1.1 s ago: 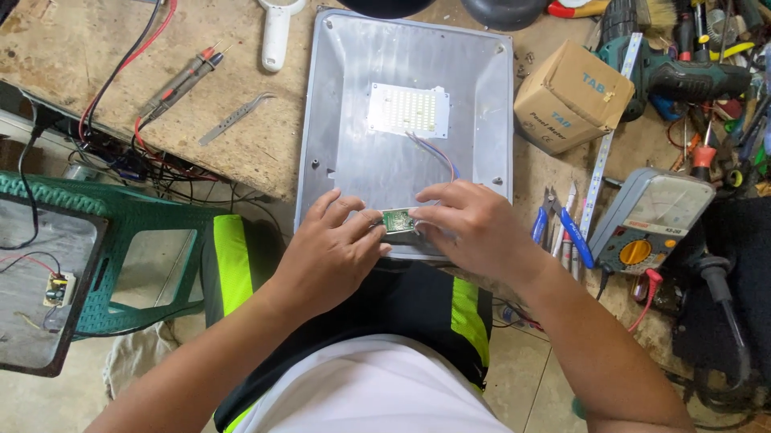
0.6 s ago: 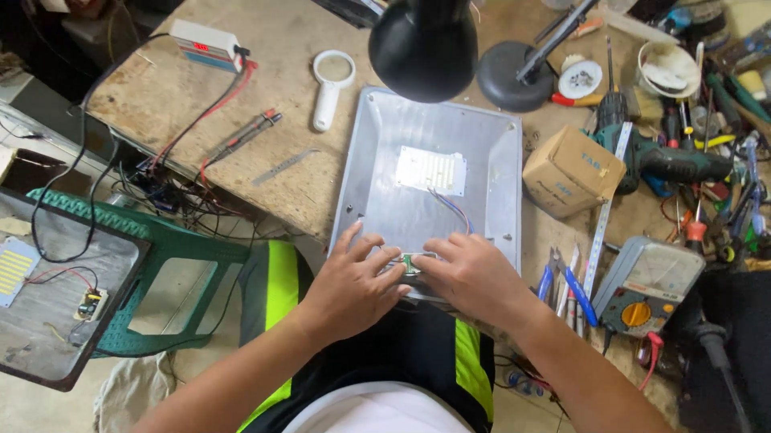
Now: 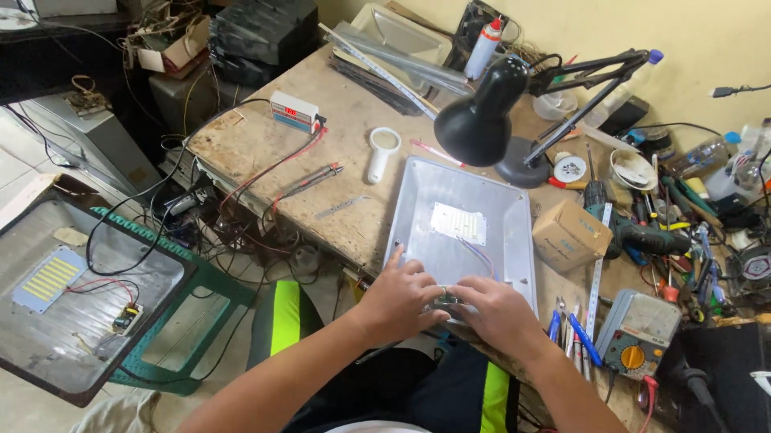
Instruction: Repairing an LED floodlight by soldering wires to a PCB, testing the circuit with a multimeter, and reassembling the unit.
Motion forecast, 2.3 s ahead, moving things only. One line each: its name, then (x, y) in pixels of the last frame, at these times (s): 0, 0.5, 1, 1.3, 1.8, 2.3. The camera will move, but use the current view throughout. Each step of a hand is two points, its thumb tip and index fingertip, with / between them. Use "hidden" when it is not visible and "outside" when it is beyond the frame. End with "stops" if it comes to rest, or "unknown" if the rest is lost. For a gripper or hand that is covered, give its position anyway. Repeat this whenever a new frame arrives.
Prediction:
left hand: (449, 318)/(442, 296) (421, 287)/(428, 259) (420, 289)/(425, 287) (414, 298)/(418, 296) (436, 319)/(429, 295) (433, 321)/(434, 295)

